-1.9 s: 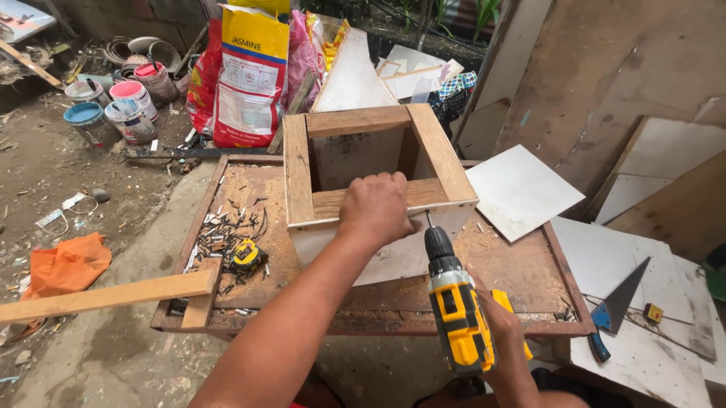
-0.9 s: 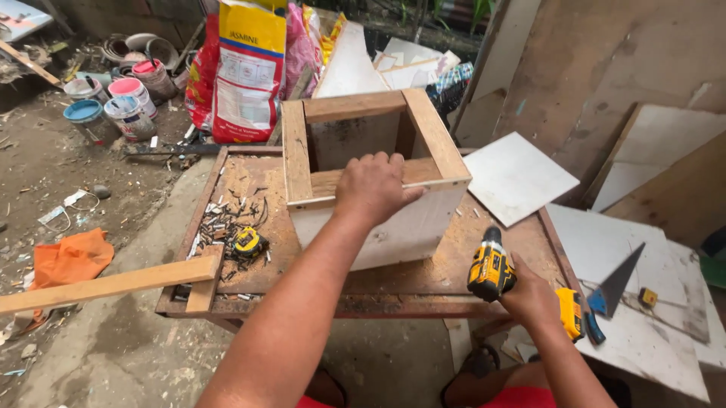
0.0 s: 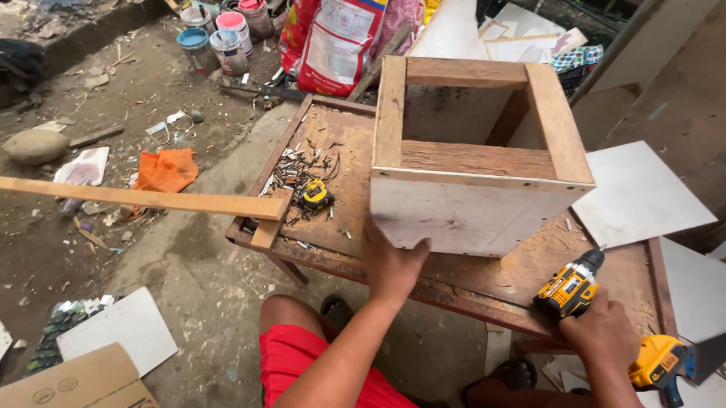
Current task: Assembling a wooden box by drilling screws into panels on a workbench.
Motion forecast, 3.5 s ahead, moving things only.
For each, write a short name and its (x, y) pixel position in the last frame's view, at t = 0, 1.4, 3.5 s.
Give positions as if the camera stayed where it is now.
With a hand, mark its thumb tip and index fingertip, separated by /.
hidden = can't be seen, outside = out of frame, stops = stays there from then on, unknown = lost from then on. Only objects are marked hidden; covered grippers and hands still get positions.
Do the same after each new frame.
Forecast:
yellow and black cordless drill: (584, 300) (580, 298) (512, 372)
left hand: (426, 234)/(366, 211) (299, 223)/(305, 207) (479, 254)/(494, 264)
right hand: (566, 317)/(601, 288) (565, 317)/(597, 293) (469, 404)/(461, 372)

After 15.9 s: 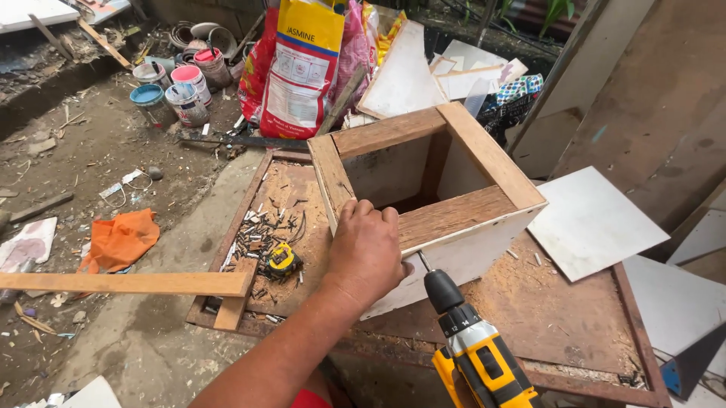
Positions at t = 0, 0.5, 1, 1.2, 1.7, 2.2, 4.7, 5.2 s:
wooden box with white sides: (425, 204) (439, 229) (443, 237) (450, 235) (443, 228) (471, 262) (507, 367) (500, 372)
yellow and black cordless drill: hidden hidden hidden (571, 368) (564, 336) (576, 344) stops
left hand: (407, 266)/(386, 231) (422, 264)/(390, 220) (495, 244)/(450, 200) (492, 243)/(450, 207) (488, 239)/(448, 206) (504, 272)/(472, 228) (507, 379)/(514, 343) outside/(531, 397)

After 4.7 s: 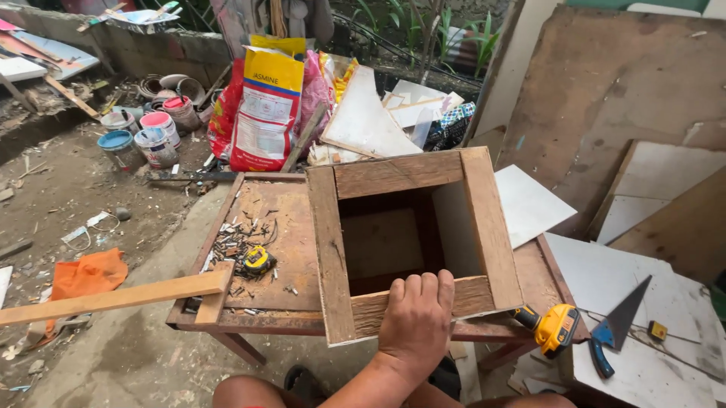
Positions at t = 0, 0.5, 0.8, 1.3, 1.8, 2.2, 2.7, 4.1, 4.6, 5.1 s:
wooden box with white sides: (411, 244) (417, 276) (413, 252) (393, 201) (393, 192) (398, 195) (391, 235) stops
white square panel: (531, 206) (531, 206) (531, 206) (531, 206) (519, 196) (538, 140) (485, 98) (392, 159) (399, 162) (384, 160)
left hand: (439, 301)/(442, 272) (456, 356)/(458, 312) (447, 324)/(450, 287) (445, 257)/(419, 214) (431, 240)/(410, 215) (414, 253)/(416, 229) (418, 177)/(388, 151) (369, 223)/(311, 185) (360, 214)/(308, 187) (338, 217)/(305, 191)

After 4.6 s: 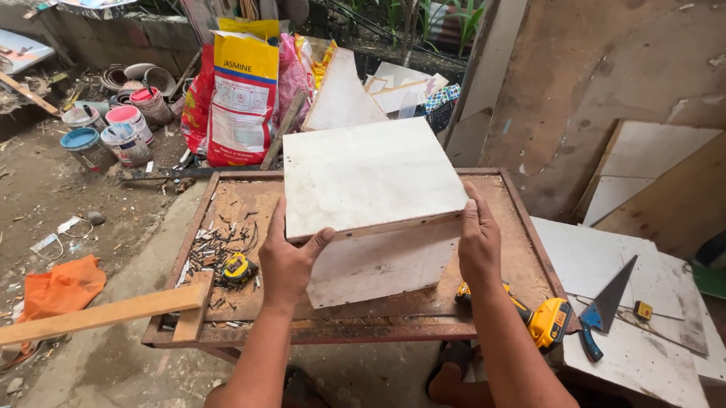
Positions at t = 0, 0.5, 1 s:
white square panel: (371, 178) (356, 178) (370, 177)
left hand: (337, 225)/(280, 196) (314, 230)/(277, 200) (305, 234)/(275, 207)
right hand: (472, 204)/(468, 183) (466, 209)/(464, 187) (488, 205)/(466, 190)

